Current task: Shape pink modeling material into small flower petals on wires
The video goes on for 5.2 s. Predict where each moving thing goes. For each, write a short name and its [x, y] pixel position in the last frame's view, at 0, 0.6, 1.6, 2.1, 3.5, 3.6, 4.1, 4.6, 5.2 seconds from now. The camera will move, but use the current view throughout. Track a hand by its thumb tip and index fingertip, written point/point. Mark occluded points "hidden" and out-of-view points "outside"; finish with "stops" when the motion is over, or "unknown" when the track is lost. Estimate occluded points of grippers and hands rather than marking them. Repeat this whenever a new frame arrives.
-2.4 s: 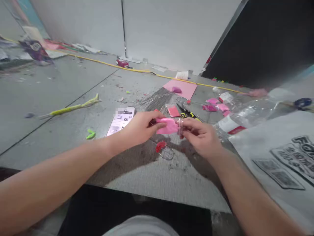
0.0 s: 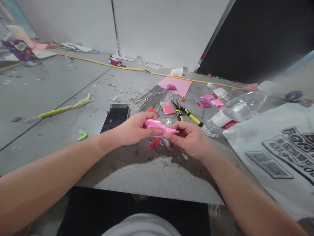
clear bag of pink clay: [156, 127] [153, 125] [154, 128] [154, 131] [156, 135] [156, 135] [161, 144] [164, 131] [161, 129]
small lump of pink clay: [172, 131] [196, 110] [187, 124] [183, 134] [188, 139] [186, 140] [187, 137] [191, 134] [190, 133]
left hand: [164, 133]/[156, 129] [162, 122]/[154, 127] [163, 126]/[157, 129] [163, 130]/[154, 133] [165, 139]/[162, 133] [166, 139]/[161, 133] [171, 133]/[165, 137] [167, 126]/[163, 129] [164, 122]/[159, 125]
right hand: [161, 137]/[168, 137] [193, 106]/[194, 106] [181, 114]/[180, 116] [168, 134]/[168, 136] [163, 146]/[170, 136] [163, 145]/[167, 139] [170, 135]/[171, 135] [171, 130]/[172, 130] [171, 126]/[171, 128]

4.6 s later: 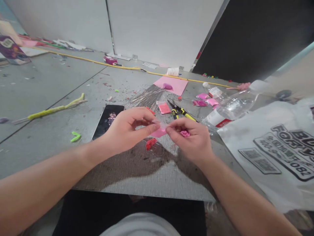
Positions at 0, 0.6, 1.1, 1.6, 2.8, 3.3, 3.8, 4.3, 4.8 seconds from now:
clear bag of pink clay: [159, 130] [157, 129] [156, 134] [161, 134] [165, 129] [159, 121] stops
small lump of pink clay: [185, 134] [184, 133] [183, 133] [183, 131] [187, 126] [167, 128] [167, 123] [164, 130] [161, 125]
left hand: [161, 126]/[157, 129] [158, 122]/[154, 125] [160, 127]/[157, 132] [162, 128]/[161, 129] [162, 127]/[163, 119] [109, 126]/[103, 115] [115, 122]/[102, 113] [166, 126]/[164, 134] [162, 124]/[160, 126]
right hand: [166, 130]/[167, 130] [166, 126]/[166, 128] [164, 130]/[166, 131] [166, 129]/[168, 133] [169, 122]/[168, 125] [158, 131]/[160, 129] [166, 122]/[165, 117] [160, 131]/[158, 132] [162, 127]/[156, 123]

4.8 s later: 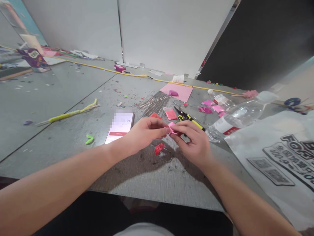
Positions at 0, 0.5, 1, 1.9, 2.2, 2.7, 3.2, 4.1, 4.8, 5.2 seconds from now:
small lump of pink clay: [171, 131] [170, 133] [168, 131] [167, 133] [165, 133] [162, 132] [168, 133] [169, 133] [169, 130] [168, 134]
left hand: [173, 130]/[170, 132] [175, 135]/[171, 136] [174, 136]/[174, 128] [173, 138]/[171, 132] [171, 134]/[170, 134] [168, 136]/[167, 131] [172, 134]/[161, 134] [169, 127]/[171, 131] [170, 130]/[173, 130] [174, 137]/[171, 139]
right hand: [172, 133]/[167, 129] [172, 135]/[169, 136] [173, 136]/[169, 138] [170, 135]/[171, 138] [184, 119]/[184, 118] [180, 121]/[182, 126] [178, 124]/[181, 132] [167, 138]/[167, 130] [172, 132]/[169, 127] [169, 138]/[164, 132]

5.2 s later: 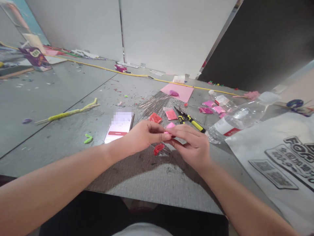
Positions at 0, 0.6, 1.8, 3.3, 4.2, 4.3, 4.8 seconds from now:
small lump of pink clay: [168, 134] [171, 132] [173, 134] [174, 134] [170, 131] [171, 131] [175, 133]
left hand: [173, 137]/[171, 139] [168, 128]/[163, 132] [169, 132]/[164, 138] [171, 136]/[165, 142] [168, 130]/[162, 136] [169, 133]/[163, 138] [169, 135]/[163, 139]
right hand: [168, 138]/[163, 132] [174, 130]/[173, 125] [173, 129]/[174, 127] [177, 130]/[178, 133] [171, 131]/[168, 128] [166, 135]/[164, 133] [178, 126]/[177, 127]

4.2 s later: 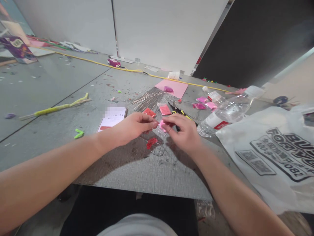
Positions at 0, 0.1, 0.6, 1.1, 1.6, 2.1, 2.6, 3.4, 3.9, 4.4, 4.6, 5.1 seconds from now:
left hand: [160, 123]/[154, 130] [161, 126]/[156, 132] [161, 128]/[155, 132] [159, 129]/[158, 128] [160, 125]/[157, 128] [161, 127]/[159, 128] [160, 125]/[150, 131] [158, 120]/[156, 120] [161, 127]/[162, 124] [153, 111]/[153, 117] [155, 119]/[156, 119] [152, 125]/[153, 124]
right hand: [163, 125]/[160, 122] [158, 128]/[157, 127] [171, 120]/[169, 122] [167, 123]/[162, 123] [161, 125]/[160, 125] [162, 125]/[162, 128] [166, 122]/[163, 124] [166, 121]/[164, 120] [156, 128]/[154, 128] [163, 125]/[162, 125] [165, 124]/[160, 122] [164, 123]/[163, 128]

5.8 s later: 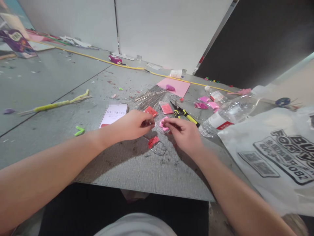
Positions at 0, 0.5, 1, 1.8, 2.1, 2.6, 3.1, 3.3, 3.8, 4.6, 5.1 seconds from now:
left hand: [154, 126]/[153, 128] [154, 126]/[153, 130] [153, 127]/[152, 130] [159, 130]/[155, 135] [161, 134]/[155, 138] [164, 130]/[161, 134] [163, 129]/[158, 133] [160, 126]/[155, 131] [160, 123]/[152, 129] [161, 126]/[159, 132] [159, 127]/[158, 130]
right hand: [167, 123]/[162, 122] [169, 121]/[164, 120] [169, 122]/[164, 123] [158, 134]/[160, 134] [159, 137]/[156, 133] [167, 130]/[160, 129] [166, 129]/[163, 131] [179, 116]/[177, 120] [167, 122]/[165, 124] [161, 125]/[157, 126] [167, 123]/[164, 127]

